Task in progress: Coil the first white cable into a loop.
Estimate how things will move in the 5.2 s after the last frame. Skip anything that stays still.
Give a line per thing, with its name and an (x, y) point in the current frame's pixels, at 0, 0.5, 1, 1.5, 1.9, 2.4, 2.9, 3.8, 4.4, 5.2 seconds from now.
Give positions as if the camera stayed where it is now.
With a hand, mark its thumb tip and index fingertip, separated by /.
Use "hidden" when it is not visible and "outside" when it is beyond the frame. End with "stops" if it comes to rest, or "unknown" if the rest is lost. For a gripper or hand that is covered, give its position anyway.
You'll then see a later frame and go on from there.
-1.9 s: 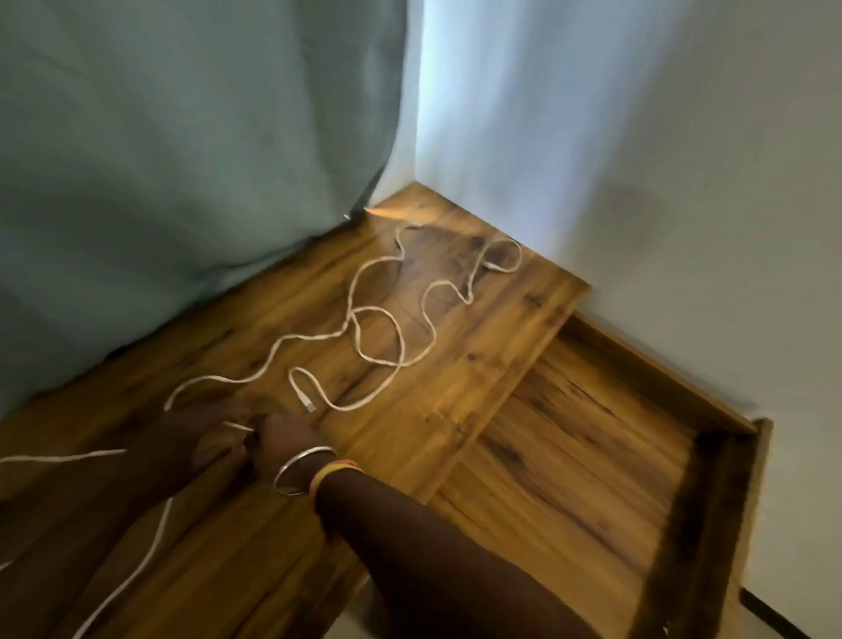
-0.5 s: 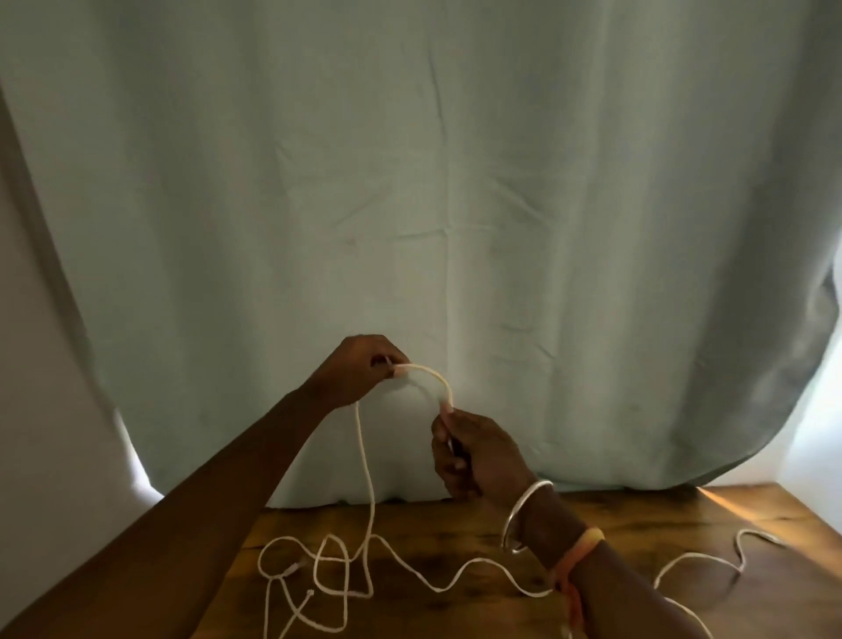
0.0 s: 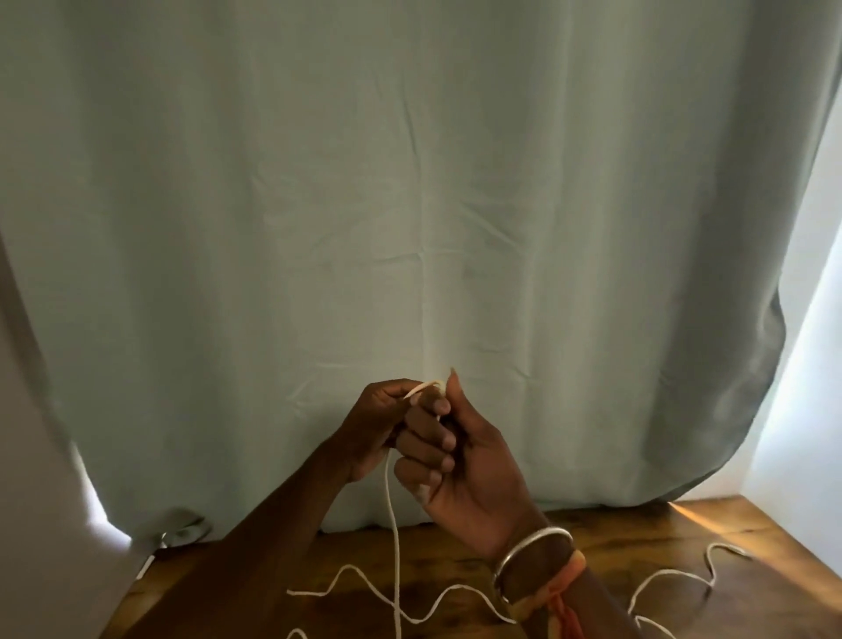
white cable: (395, 534) (403, 499) (470, 415) (301, 544) (284, 548) (365, 512) (334, 463) (339, 496) (414, 380) (476, 394)
left hand: (439, 389)/(441, 415) (443, 407)/(445, 430) (458, 418)/(463, 418) (425, 387)/(436, 389) (427, 384)/(432, 400) (458, 417)/(459, 423) (419, 361)/(424, 353) (451, 412)/(453, 408) (400, 346)/(405, 343) (459, 412)/(467, 414)
right hand: (443, 377)/(428, 412) (517, 282)/(502, 291) (485, 335)/(474, 363) (433, 401)/(448, 450) (469, 333)/(462, 369) (500, 316)/(482, 345) (429, 377)/(433, 430) (445, 326)/(437, 362) (415, 371)/(411, 420) (504, 300)/(479, 326)

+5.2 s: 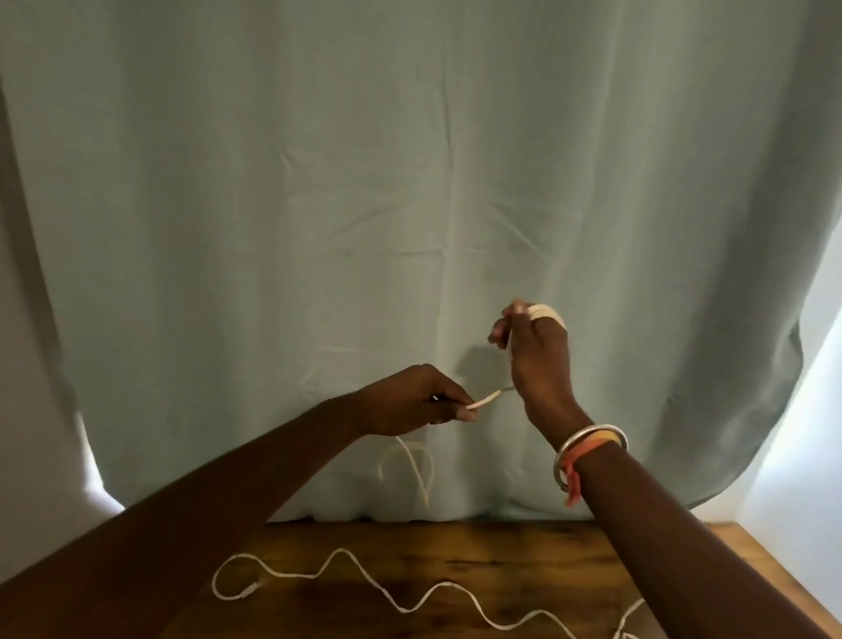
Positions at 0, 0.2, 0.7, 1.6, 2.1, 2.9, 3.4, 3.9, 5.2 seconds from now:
white cable: (489, 398) (459, 405) (458, 380) (459, 407) (458, 424) (504, 366) (457, 396) (468, 386) (491, 423)
left hand: (470, 414)/(478, 417) (447, 405)/(454, 401) (423, 347)/(430, 354) (442, 398)/(449, 393) (428, 363)/(439, 364) (459, 435)/(472, 414) (468, 358)/(458, 379) (462, 362)/(474, 388) (482, 415)/(493, 390)
right hand: (526, 305)/(498, 329) (452, 374)/(462, 424) (453, 336)/(444, 364) (454, 382)/(451, 420) (470, 338)/(462, 358) (475, 357)/(465, 392) (458, 378)/(445, 411) (464, 383)/(474, 417) (518, 372)/(496, 402)

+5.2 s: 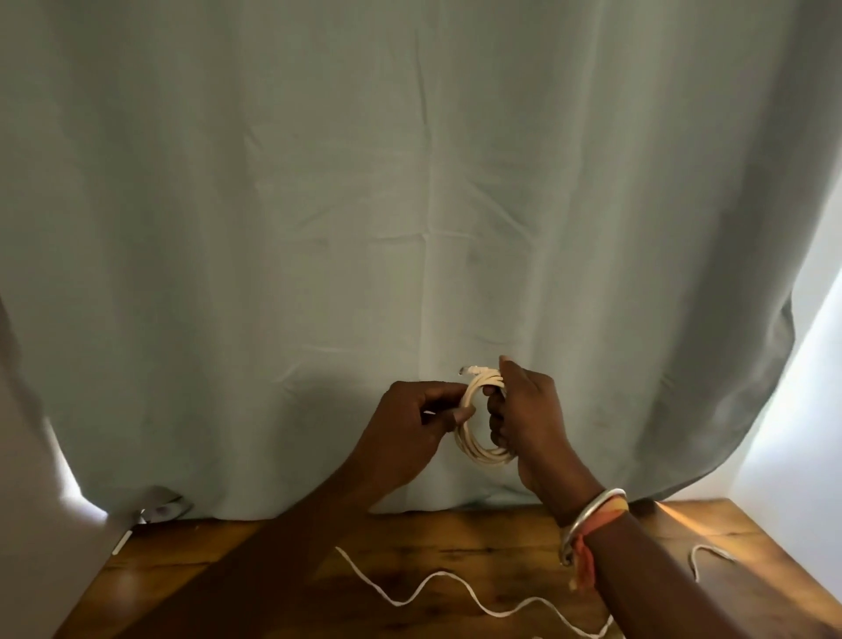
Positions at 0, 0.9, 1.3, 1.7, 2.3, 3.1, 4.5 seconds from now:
white cable: (479, 415) (495, 427) (499, 424) (496, 416) (477, 388) (470, 396) (468, 397)
left hand: (469, 407)/(480, 381) (488, 421)/(492, 395) (527, 443)/(503, 383) (491, 414)/(488, 399) (407, 351)/(423, 356) (465, 386)/(477, 365) (466, 403)/(461, 392)
right hand: (507, 361)/(483, 393) (497, 353)/(489, 393) (512, 351)/(508, 403) (489, 338)/(492, 400) (474, 330)/(482, 370) (467, 332)/(465, 376) (457, 347)/(455, 357)

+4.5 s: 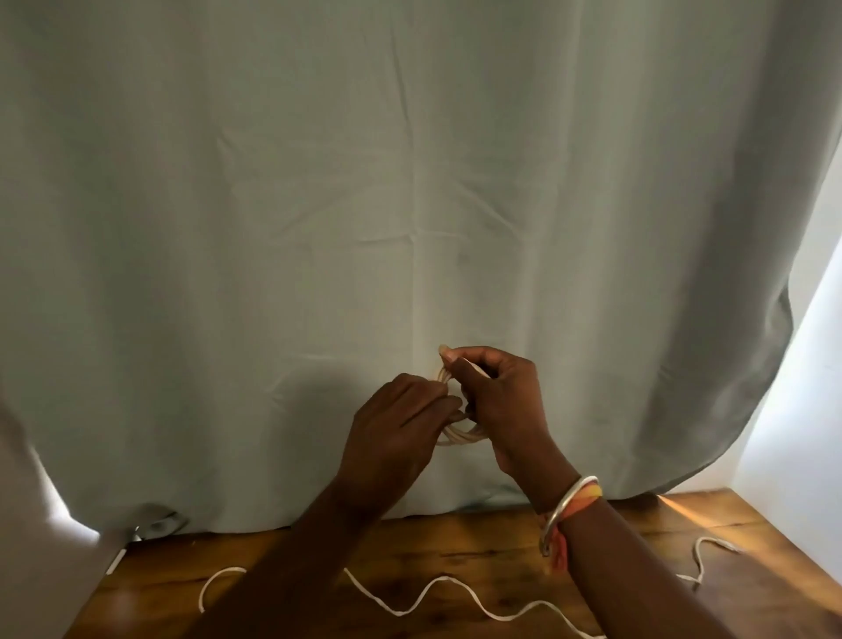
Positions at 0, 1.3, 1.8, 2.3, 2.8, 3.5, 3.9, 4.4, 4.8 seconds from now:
white cable: (459, 402) (436, 408) (426, 416) (430, 434) (412, 498) outside outside outside outside
left hand: (457, 409)/(451, 397) (432, 407)/(438, 422) (421, 414)/(429, 404) (421, 428)/(428, 405) (404, 518)/(407, 491) outside outside outside outside
right hand: (446, 351)/(444, 361) (426, 367)/(433, 364) (431, 370)/(425, 373) (431, 372)/(426, 406) (409, 491)/(396, 456) outside outside outside outside

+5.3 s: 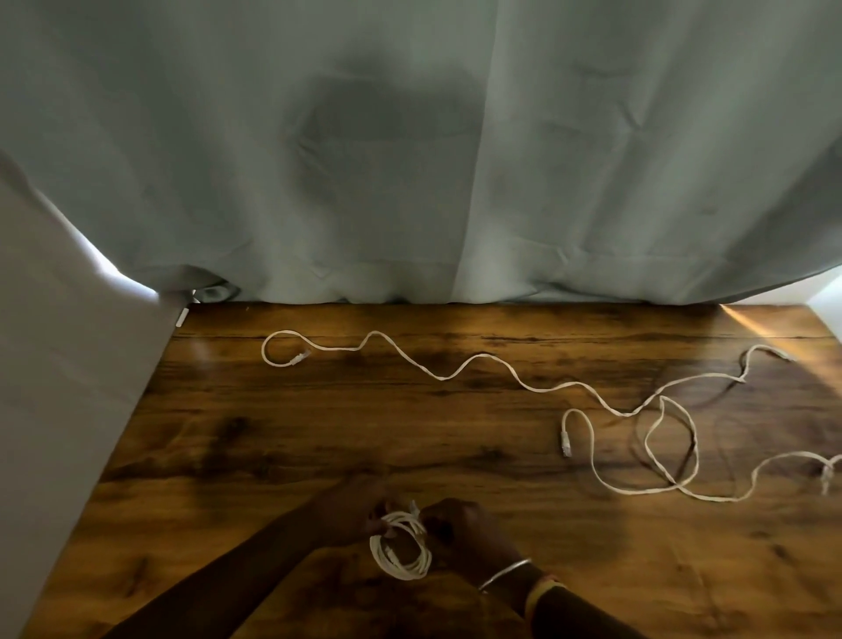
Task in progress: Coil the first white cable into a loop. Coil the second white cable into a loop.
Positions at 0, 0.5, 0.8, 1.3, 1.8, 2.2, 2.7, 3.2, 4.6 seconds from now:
white cable: (508, 365) (508, 365) (508, 365) (497, 354) (395, 280) (515, 332) (599, 333) (499, 296) (463, 219)
left hand: (395, 526)/(411, 500) (419, 438)/(418, 410) (360, 343)/(360, 338) (301, 341)/(301, 337) (390, 230)/(403, 221) (494, 157)/(499, 164) (701, 120)/(694, 152) (660, 72)/(656, 80) outside
right hand: (419, 534)/(417, 523) (469, 493)/(469, 474) (497, 442)/(491, 424) (425, 430)/(417, 411) (379, 248)/(386, 226) (561, 153)/(555, 168) outside outside/(812, 17) outside/(664, 86)

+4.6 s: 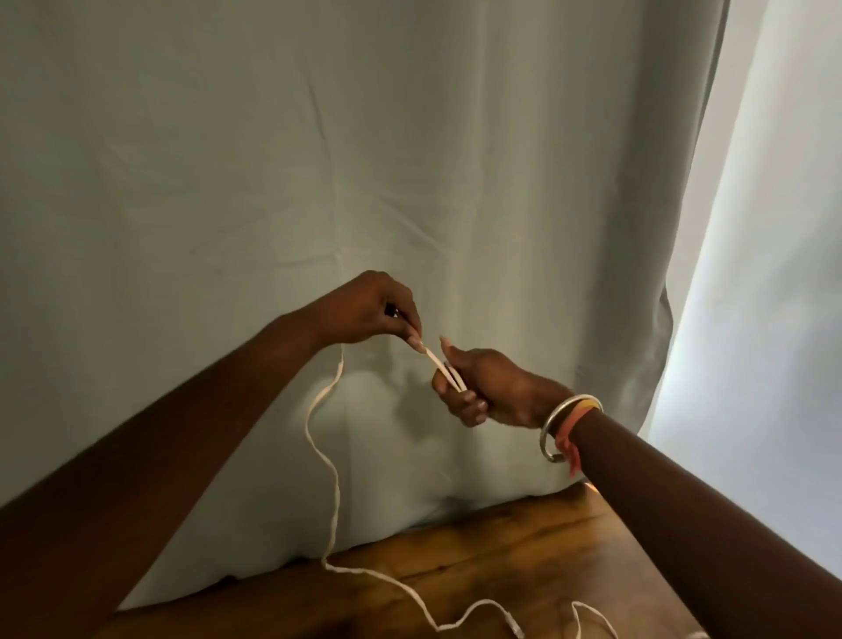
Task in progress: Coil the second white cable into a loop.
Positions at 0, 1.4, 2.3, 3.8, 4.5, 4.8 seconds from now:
white cable: (335, 485) (427, 341) (442, 350) (433, 381) (435, 295) (458, 296)
left hand: (420, 341)/(421, 335) (403, 309)/(402, 306) (437, 355)/(428, 372) (409, 357)/(417, 357) (418, 350)/(406, 375) (422, 372)/(407, 388)
right hand: (442, 340)/(439, 392) (416, 314)/(408, 354) (447, 281)/(439, 307) (424, 341)/(421, 389) (457, 245)/(438, 255) (441, 282)/(423, 309)

